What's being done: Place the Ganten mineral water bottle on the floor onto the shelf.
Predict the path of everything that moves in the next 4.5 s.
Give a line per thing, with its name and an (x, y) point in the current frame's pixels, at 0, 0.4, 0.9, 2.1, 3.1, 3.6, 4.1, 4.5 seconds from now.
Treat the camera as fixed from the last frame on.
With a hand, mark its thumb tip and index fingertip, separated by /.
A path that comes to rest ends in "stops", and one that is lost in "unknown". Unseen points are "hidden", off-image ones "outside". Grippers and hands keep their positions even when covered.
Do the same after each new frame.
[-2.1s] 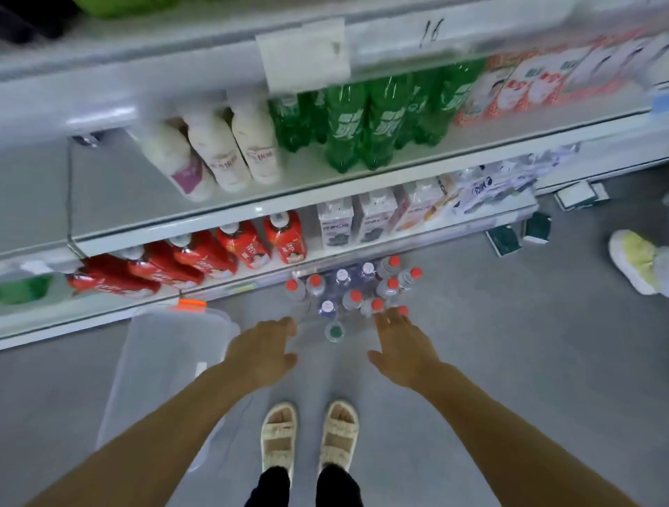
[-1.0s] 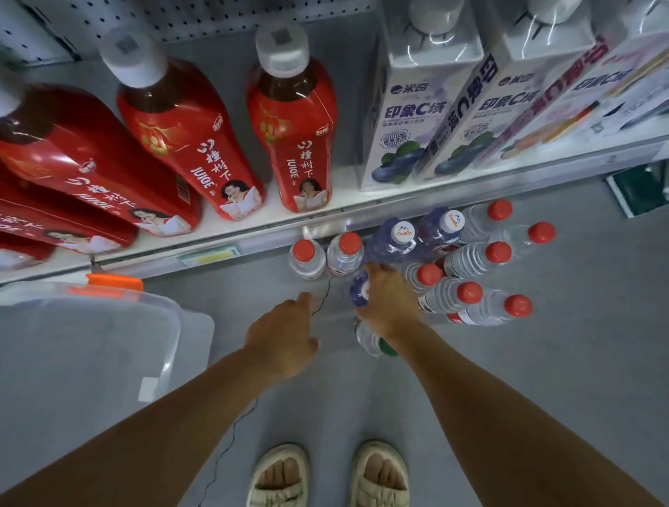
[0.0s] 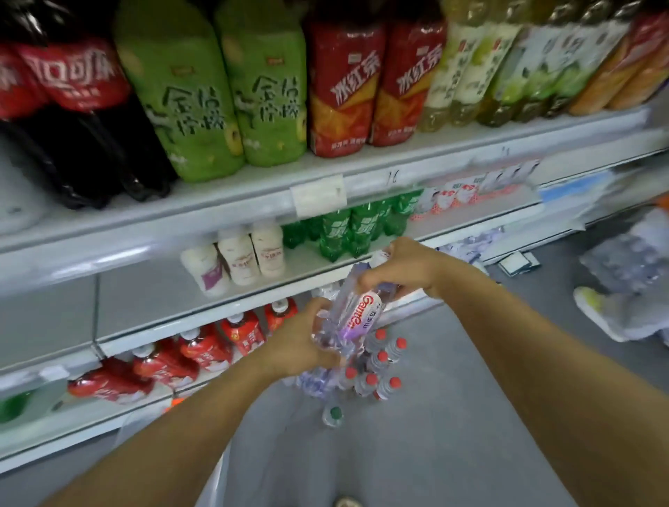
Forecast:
purple Ganten water bottle: (345, 329) (387, 226) hidden hidden hidden hidden hidden hidden
left hand: (349, 366)/(342, 311) (402, 282)/(360, 208) unknown
right hand: (360, 292)/(380, 284) (388, 124)/(411, 116) unknown

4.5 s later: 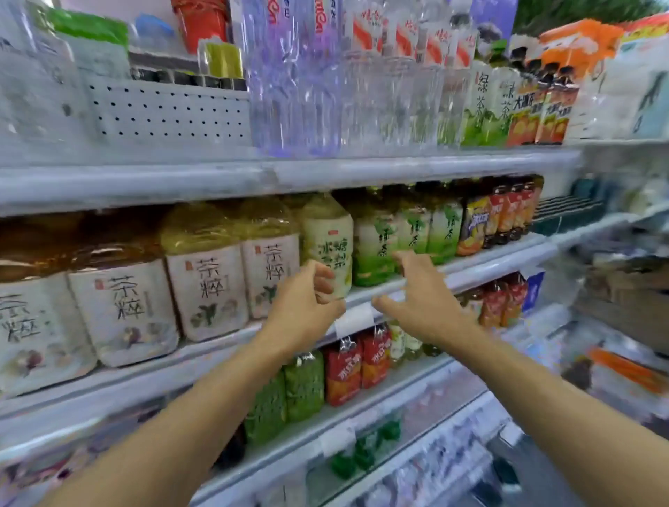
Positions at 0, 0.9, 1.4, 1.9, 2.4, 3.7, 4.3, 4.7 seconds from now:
purple Ganten water bottle: hidden outside outside outside outside (440, 429) (365, 293) (254, 139)
left hand: (347, 300)/(338, 276) outside outside outside outside (451, 458)/(423, 405) (384, 305)/(324, 265) (285, 167)/(227, 133)
right hand: (368, 292)/(388, 248) outside outside outside outside (424, 367)/(456, 371) (397, 213)/(405, 182) (319, 160)/(333, 111)

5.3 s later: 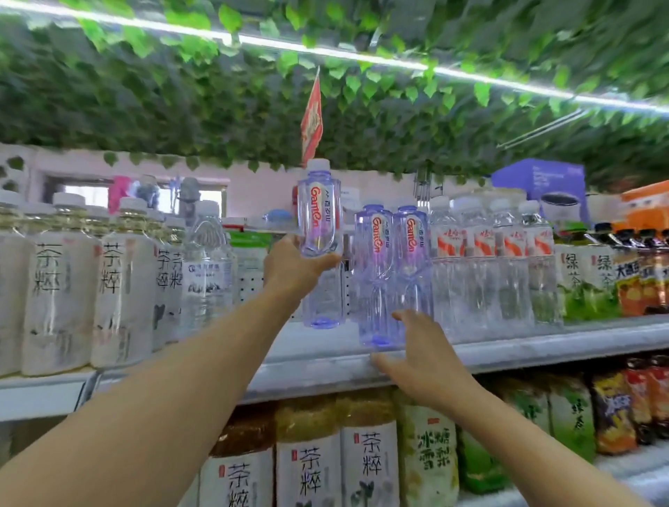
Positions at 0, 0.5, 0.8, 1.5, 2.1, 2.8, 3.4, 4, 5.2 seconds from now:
purple Ganten water bottle: (321, 246) (333, 270) (332, 271) (350, 269) stops
left hand: (344, 255)/(315, 244) (353, 279)/(319, 262) (337, 313)/(326, 286) (357, 309)/(352, 294) (356, 319)/(347, 292) (380, 327)/(370, 296) outside outside outside
right hand: (367, 350)/(387, 301) (364, 357)/(385, 310) (363, 360)/(386, 312) (372, 364)/(388, 314) (372, 366)/(387, 315) (402, 411)/(423, 358) outside outside outside

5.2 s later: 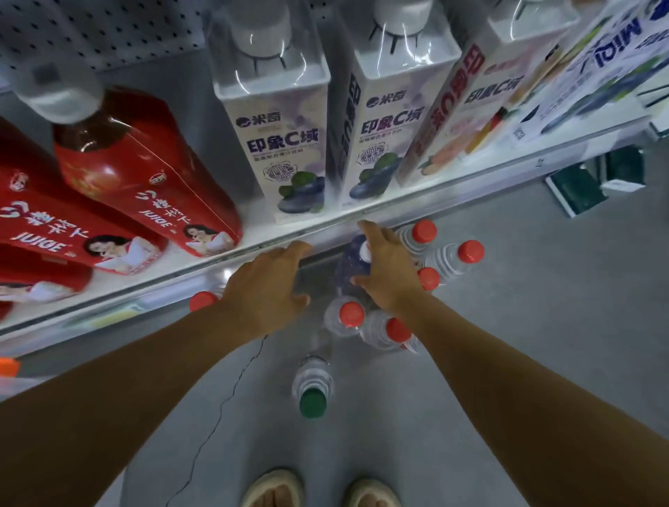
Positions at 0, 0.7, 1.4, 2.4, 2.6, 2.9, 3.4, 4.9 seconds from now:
purple Ganten water bottle: (355, 261) (661, 140) hidden hidden hidden hidden hidden hidden
left hand: (313, 294)/(310, 243) (439, 287)/(421, 125) unknown
right hand: (351, 273)/(358, 225) (612, 57)/outside unknown

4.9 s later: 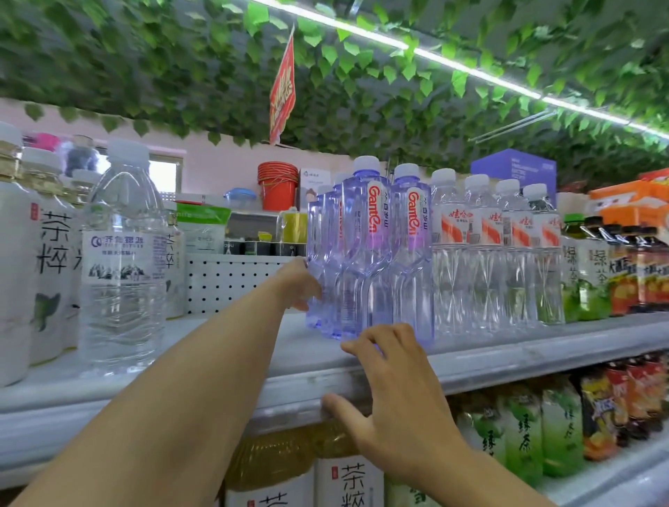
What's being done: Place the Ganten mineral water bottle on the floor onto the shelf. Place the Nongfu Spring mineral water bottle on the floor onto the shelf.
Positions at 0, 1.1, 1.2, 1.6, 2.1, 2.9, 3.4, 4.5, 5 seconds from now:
left hand: (323, 298)/(322, 276) (321, 307)/(319, 295) (320, 308)/(319, 296) (315, 298)/(296, 277) (427, 472)/(415, 431) outside outside outside outside
right hand: (323, 398)/(333, 345) (323, 396)/(337, 351) (322, 396)/(338, 350) (320, 397)/(337, 334) outside/(430, 465) outside outside outside outside

